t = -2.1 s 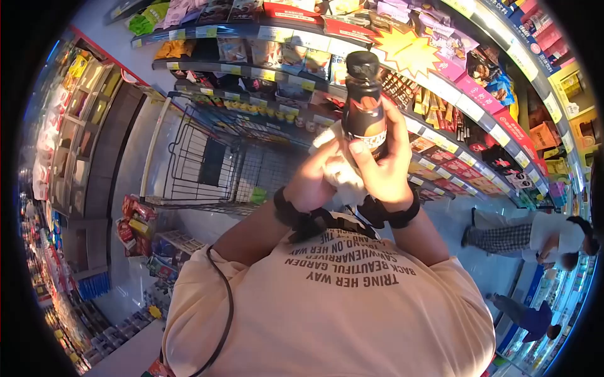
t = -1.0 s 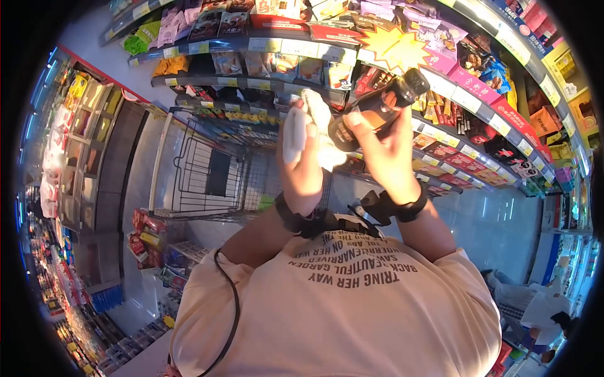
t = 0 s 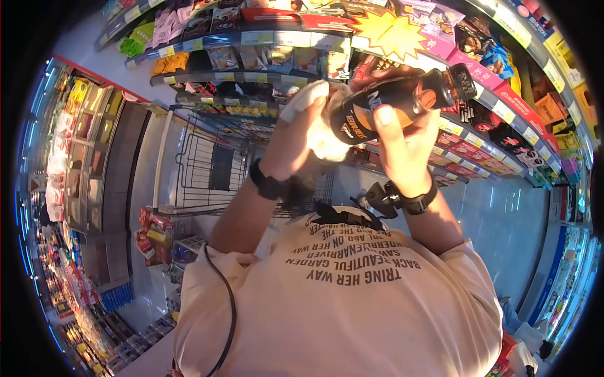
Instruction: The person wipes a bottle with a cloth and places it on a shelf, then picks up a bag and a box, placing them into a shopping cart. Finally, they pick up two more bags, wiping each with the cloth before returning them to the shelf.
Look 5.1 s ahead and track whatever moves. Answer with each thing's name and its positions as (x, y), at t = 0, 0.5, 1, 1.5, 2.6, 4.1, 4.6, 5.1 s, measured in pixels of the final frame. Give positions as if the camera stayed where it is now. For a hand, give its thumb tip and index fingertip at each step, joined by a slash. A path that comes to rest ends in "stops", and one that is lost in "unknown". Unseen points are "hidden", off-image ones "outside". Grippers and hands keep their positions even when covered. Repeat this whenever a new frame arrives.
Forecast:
dark Nescafe coffee bottle: (394, 104) (347, 155) (329, 127) (362, 113) hidden hidden hidden hidden
white cloth: (319, 123) (327, 204) (320, 159) (256, 128) (202, 180) (204, 191) stops
left hand: (323, 101)/(341, 90) (321, 138)/(358, 142) (318, 145)/(312, 110) (221, 142)/(217, 86) (173, 185)/(180, 159) (182, 193)/(190, 167) (183, 196)/(191, 170) (187, 194)/(193, 171)
right hand: (375, 113)/(402, 67) (352, 168)/(316, 146) (336, 133)/(337, 85) (350, 140)/(367, 92) unknown

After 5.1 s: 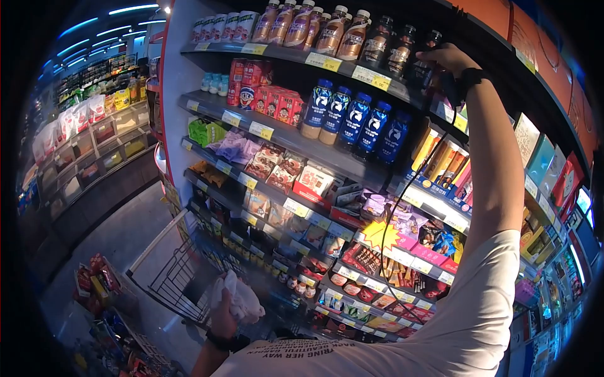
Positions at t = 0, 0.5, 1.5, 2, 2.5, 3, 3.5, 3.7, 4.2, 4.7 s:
white cloth: (239, 297) (236, 297) (237, 297) (245, 295) (246, 296) (228, 297) (217, 292) (219, 290) (226, 289) (276, 293)
left hand: (225, 289)/(229, 276) (223, 289)/(227, 276) (223, 288)/(226, 274) (232, 285)/(234, 272) (234, 287)/(237, 275) (213, 288)/(217, 276) (202, 287)/(206, 273) (208, 287)/(209, 273) (215, 281)/(217, 270) (275, 289)/(276, 278)
right hand: (418, 54)/(431, 64) (418, 56)/(428, 64) (416, 62)/(425, 65) (423, 73)/(426, 71) (428, 51)/(434, 60) (409, 23)/(411, 19) (408, 28)/(405, 28) (409, 26)/(407, 28) (401, 25)/(412, 17) (429, 265)/(439, 269)

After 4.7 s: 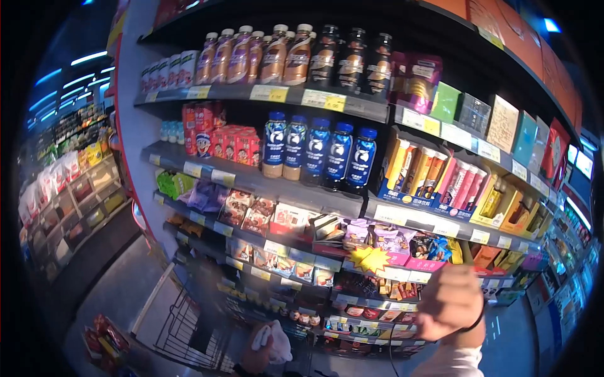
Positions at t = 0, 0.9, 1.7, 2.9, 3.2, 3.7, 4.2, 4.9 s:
white cloth: (274, 341) (367, 347) outside (273, 342) (280, 341) (291, 340) (279, 346) (272, 345)
pair of magenta snack bags: (420, 83) (420, 83) (420, 83) (420, 83) (419, 85) (411, 80) (429, 59) (405, 239)
left hand: (272, 337)/(270, 326) (368, 343)/(362, 332) outside (260, 328)/(266, 325) (267, 330)/(272, 326) (277, 325)/(281, 334) (267, 334)/(271, 336) (263, 331)/(267, 330)
right hand: (418, 310)/(430, 310) (405, 330)/(405, 329) (334, 361)/(328, 360) (432, 58)/(436, 52) (425, 72)/(414, 65) (418, 63)/(415, 55) (442, 42)/(442, 40) (439, 188)/(440, 177)

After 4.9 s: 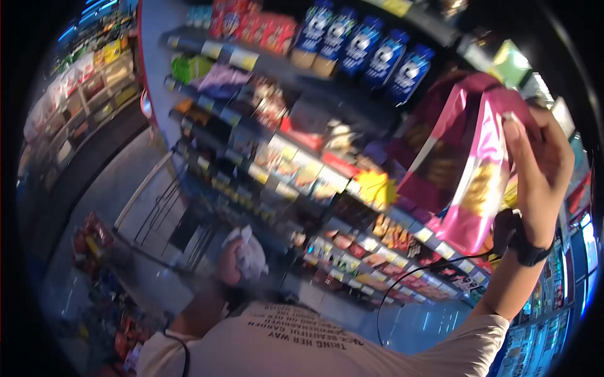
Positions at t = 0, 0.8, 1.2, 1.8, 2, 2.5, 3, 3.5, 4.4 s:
white cloth: (247, 254) (161, 297) (171, 300) (219, 252) (236, 233) (256, 223) (248, 212) (250, 217) (238, 259)
pair of magenta snack bags: (462, 160) (247, 266) (247, 267) (252, 255) stops
magenta snack bag: (480, 40) (480, 40) (480, 40) (480, 40) (480, 40) (480, 40) (482, 31) (486, 18) (354, 221)
left hand: (243, 236)/(246, 236) (147, 290)/(150, 280) (158, 295)/(156, 288) (204, 238)/(214, 232) (226, 223)/(234, 215) (247, 205)/(249, 204) (236, 201)/(240, 198) (242, 203)/(248, 202) (226, 244)/(237, 245)
right hand: (507, 125)/(509, 115) (252, 264)/(254, 263) (256, 275)/(259, 274) (349, 189)/(346, 180) (488, 123)/(490, 113) (501, 20)/(500, 20) (483, 31)/(483, 35) (496, 10)/(489, 1) (389, 228)/(399, 182)

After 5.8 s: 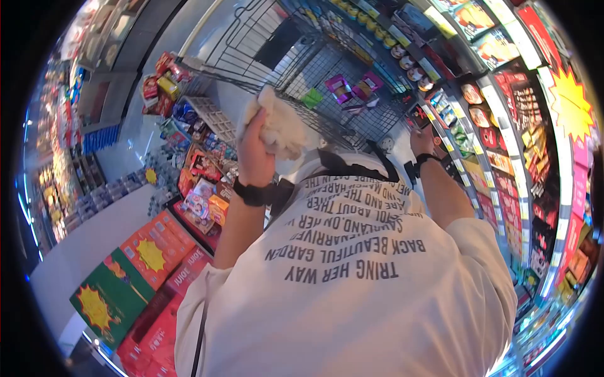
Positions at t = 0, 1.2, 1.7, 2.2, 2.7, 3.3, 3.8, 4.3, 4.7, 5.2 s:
white cloth: (277, 124) (355, 76) (367, 58) (394, 48) (378, 66) (388, 83) (381, 74) (310, 109) (252, 183) (232, 192)
green box: hidden hidden hidden hidden hidden hidden hidden (390, 90) (346, 94) (317, 102)
left hand: (261, 112)/(264, 99) (331, 34)/(349, 41) (339, 28)/(361, 25) (378, 4)/(392, 28) (356, 29)/(378, 28) (372, 47)/(394, 45) (372, 28)/(392, 39) (274, 104)/(286, 89) (226, 192)/(228, 170) (211, 201)/(214, 180)

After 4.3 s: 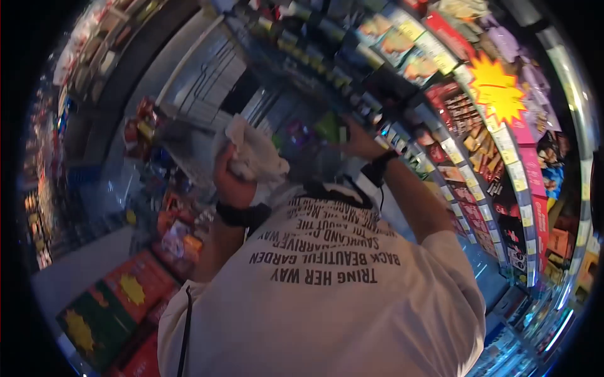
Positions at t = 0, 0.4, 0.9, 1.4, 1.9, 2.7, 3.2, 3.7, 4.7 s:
white cloth: (253, 153) (212, 216) (198, 224) (236, 134) (297, 92) (280, 77) (298, 87) (305, 110) (305, 140)
green box: (329, 128) (300, 137) (274, 145) stops
left hand: (224, 150)/(235, 138) (192, 223)/(194, 205) (181, 231)/(184, 214) (207, 134)/(220, 120) (278, 81)/(302, 60) (258, 65)/(303, 57) (287, 66)/(322, 71) (285, 91)/(314, 74) (283, 132)/(285, 119)
right hand: (331, 148)/(336, 115) (295, 147)/(299, 128) (277, 138)/(283, 127) (386, 80)/(388, 62) unknown

